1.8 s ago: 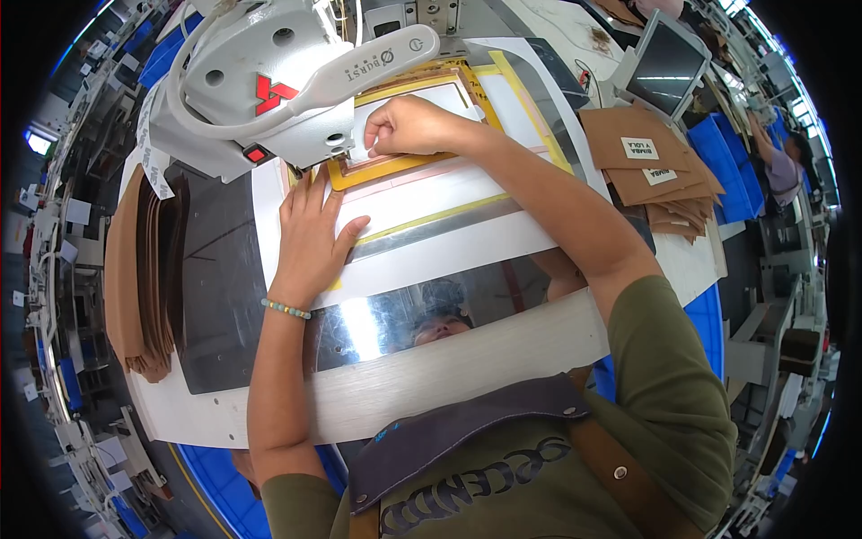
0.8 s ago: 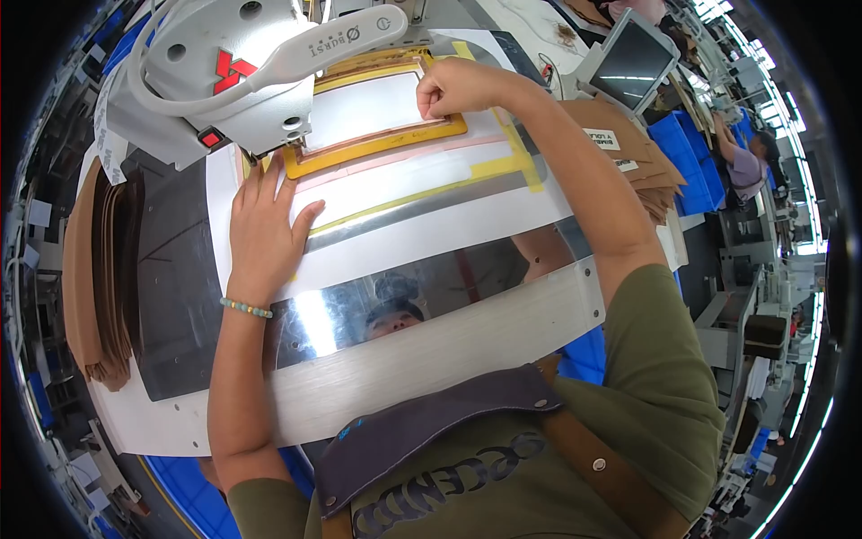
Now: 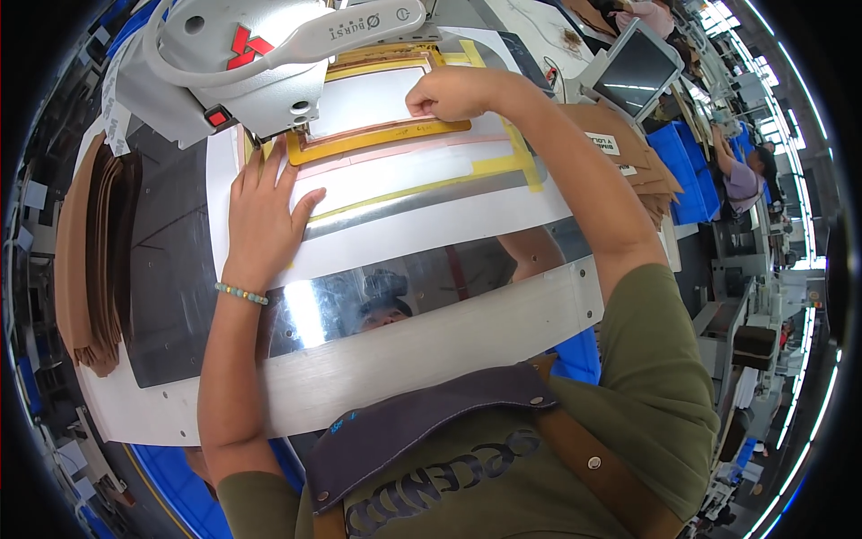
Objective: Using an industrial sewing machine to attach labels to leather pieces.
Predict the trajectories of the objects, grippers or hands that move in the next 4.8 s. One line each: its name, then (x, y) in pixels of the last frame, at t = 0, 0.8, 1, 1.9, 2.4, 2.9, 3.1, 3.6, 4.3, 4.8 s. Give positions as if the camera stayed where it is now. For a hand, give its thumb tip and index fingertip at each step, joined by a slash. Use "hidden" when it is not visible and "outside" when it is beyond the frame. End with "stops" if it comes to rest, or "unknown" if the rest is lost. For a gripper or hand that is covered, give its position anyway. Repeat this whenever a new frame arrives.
large brown fabric panel: (71, 249) (71, 249) (71, 249) (82, 245) (188, 244) (199, 212) (244, 168) (368, 102) (373, 109) (373, 100)
translucent white backing strip: (370, 117) (355, 121) (350, 120) (368, 117) (368, 117) (368, 117) (368, 117) hidden hidden hidden
left hand: (318, 191)/(295, 153) (318, 189)/(294, 157) (245, 175)/(229, 152) (107, 238)/(107, 225) (186, 336)/(179, 314) (152, 331)/(149, 320) (171, 265)/(171, 250) (257, 194)/(267, 172) (261, 218)/(262, 174) (266, 212)/(259, 171)
right hand: (439, 106)/(436, 114) (320, 121)/(306, 127) (377, 110)/(351, 98) (447, 101)/(433, 98) (303, 242)/(293, 235) (307, 205)/(301, 205) (369, 173)/(366, 171) (495, 145)/(489, 130) (481, 163)/(487, 126) (481, 164)/(490, 128)

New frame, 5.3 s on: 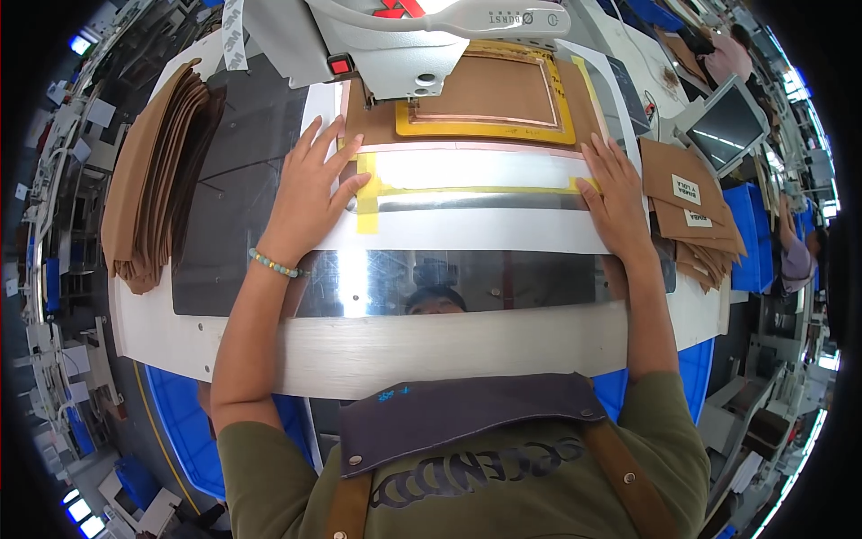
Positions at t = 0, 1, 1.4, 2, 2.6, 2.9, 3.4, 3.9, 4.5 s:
brown pocket piece with white label: (680, 181) (680, 181) (680, 181) (675, 176) (518, 82) (473, 96) (473, 98) (468, 95) (482, 92)
left hand: (362, 178)/(357, 138) (354, 181)/(355, 138) (345, 175)/(349, 133) (331, 177)/(328, 123) (404, 139)/(397, 115) (381, 126)/(379, 97) (387, 104)/(388, 89) (397, 113)/(418, 94) (376, 107)/(386, 87)
right hand: (581, 181)/(587, 146) (576, 181)/(582, 147) (614, 168)/(621, 139) (682, 174)/(693, 175) (533, 69)/(526, 61) (486, 84)/(477, 78) (470, 94)/(460, 91) (470, 92)/(462, 89) (440, 126)/(413, 124)

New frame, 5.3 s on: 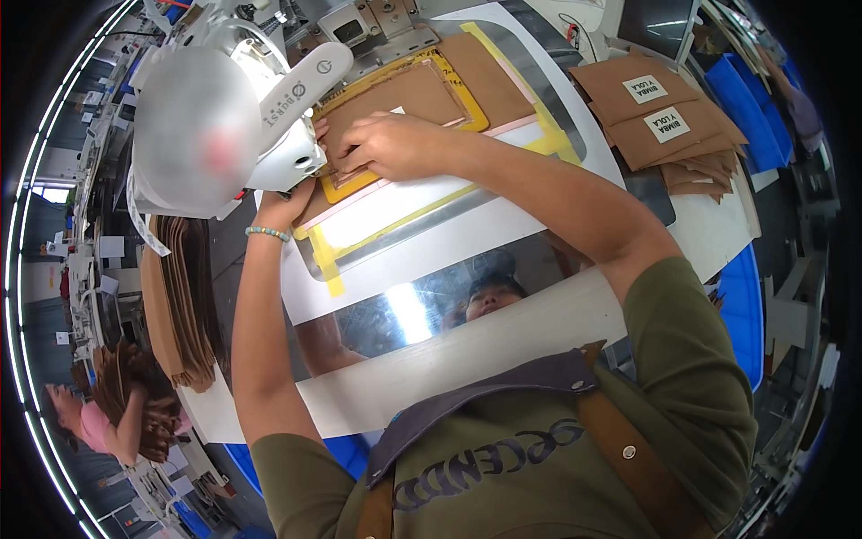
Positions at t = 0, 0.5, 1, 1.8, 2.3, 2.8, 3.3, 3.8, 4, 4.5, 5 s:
brown pocket piece with white label: (392, 109) (386, 107) (377, 112) (402, 163) (409, 173) stops
left hand: (318, 155)/(320, 136) (308, 174)/(310, 149) (297, 175)/(300, 154) (284, 235)/(287, 218) (334, 244)/(342, 219) (376, 223)/(370, 185) (375, 218)/(365, 179) (387, 224)/(373, 189) (389, 218)/(377, 182) (382, 226)/(370, 188) (361, 223)/(349, 189)
right hand: (364, 165)/(344, 176) (361, 164)/(338, 171) (355, 166)/(337, 170) (367, 176)/(351, 180) (472, 141)/(453, 129) (482, 151)/(456, 134) (476, 142)/(447, 125) (463, 162)/(435, 145) (434, 157)/(414, 146) (410, 176)/(386, 165) (409, 200)/(391, 180)

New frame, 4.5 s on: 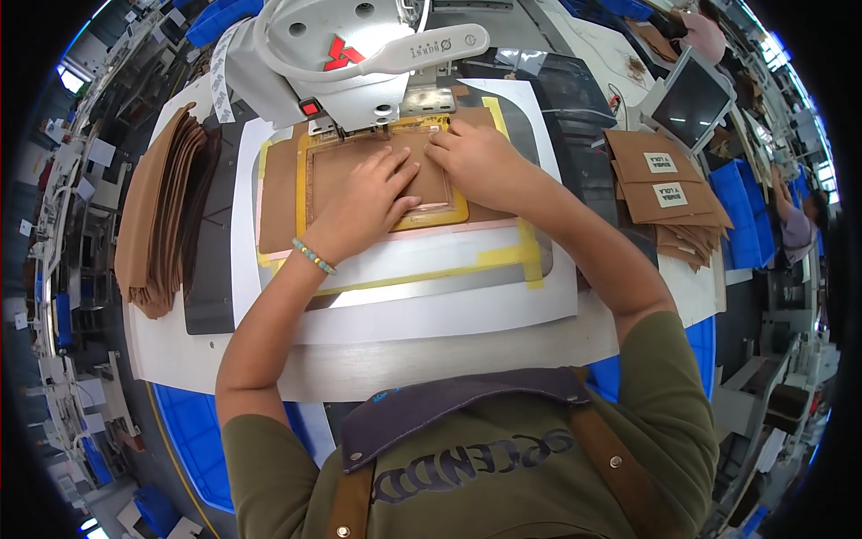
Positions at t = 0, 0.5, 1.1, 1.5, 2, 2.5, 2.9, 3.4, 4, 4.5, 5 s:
large brown fabric panel: (381, 178) (381, 178) (381, 178) (381, 178) (381, 178) (381, 178) (381, 178) (381, 178) (381, 178) (381, 178) (384, 103)
left hand: (412, 201)/(414, 164) (393, 192)/(395, 158) (358, 231)/(376, 200) (366, 239)/(383, 201) (364, 221)/(382, 193) (371, 194)/(382, 168) (370, 167)/(374, 141) unknown
right hand: (451, 168)/(434, 151) (447, 186)/(436, 164) (486, 164)/(482, 155) (481, 171)/(476, 163) (484, 166)/(480, 158) (486, 162)/(482, 153) (485, 163)/(480, 157) (490, 167)/(481, 160) (484, 179)/(479, 171) (520, 140)/(514, 128) (524, 137)/(518, 130)

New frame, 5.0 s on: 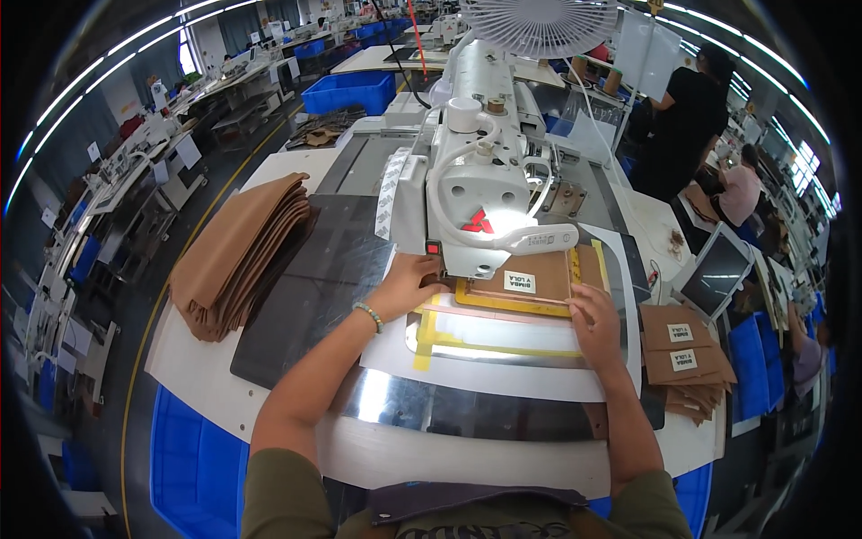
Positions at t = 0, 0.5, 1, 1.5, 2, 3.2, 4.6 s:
large brown fabric panel: (505, 276) (459, 289) (290, 365) (322, 345) (321, 341) (226, 461) hidden
brown pocket piece with white label: (519, 278) (440, 327) (250, 472) (299, 436) (298, 430) (229, 478) hidden
left hand: (444, 294)/(443, 276) (392, 275)/(389, 272) (292, 326)/(295, 330) (316, 325)/(313, 317) (318, 327)/(320, 309) (206, 489)/(198, 478) (344, 381)/(348, 361)
right hand: (575, 308)/(572, 302) (567, 300)/(561, 294) (568, 296)/(569, 275) (569, 288)/(573, 281) (567, 295)/(573, 285) (579, 300)/(574, 291) (625, 336)/(625, 318)

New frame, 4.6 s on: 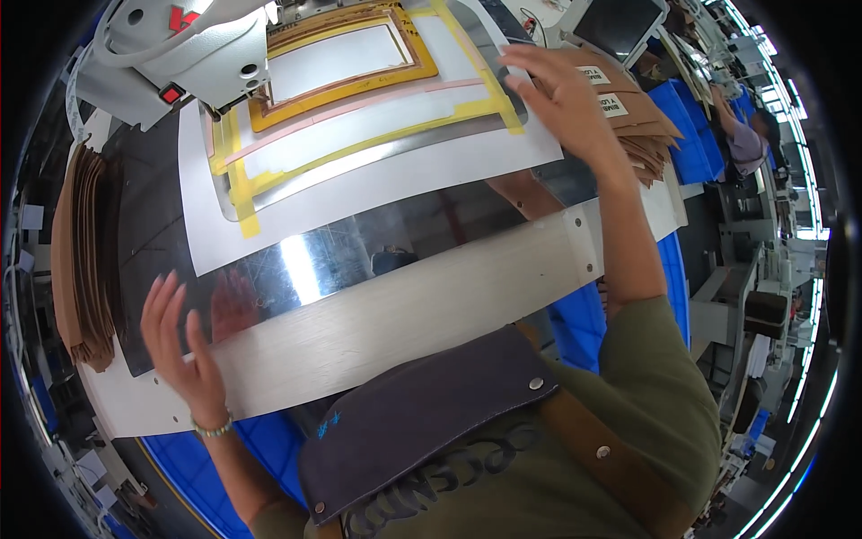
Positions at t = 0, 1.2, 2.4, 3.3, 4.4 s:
translucent white backing strip: hidden (319, 143) (310, 147) (308, 148) (326, 81)
left hand: (189, 312)/(176, 287) (292, 165)/(284, 154) (292, 164)/(285, 134) (289, 161)/(282, 172) (262, 158)/(256, 128)
right hand: (513, 81)/(504, 61) (348, 138)/(342, 123) (322, 138)/(316, 135) (314, 136)/(315, 133) (332, 74)/(329, 74)

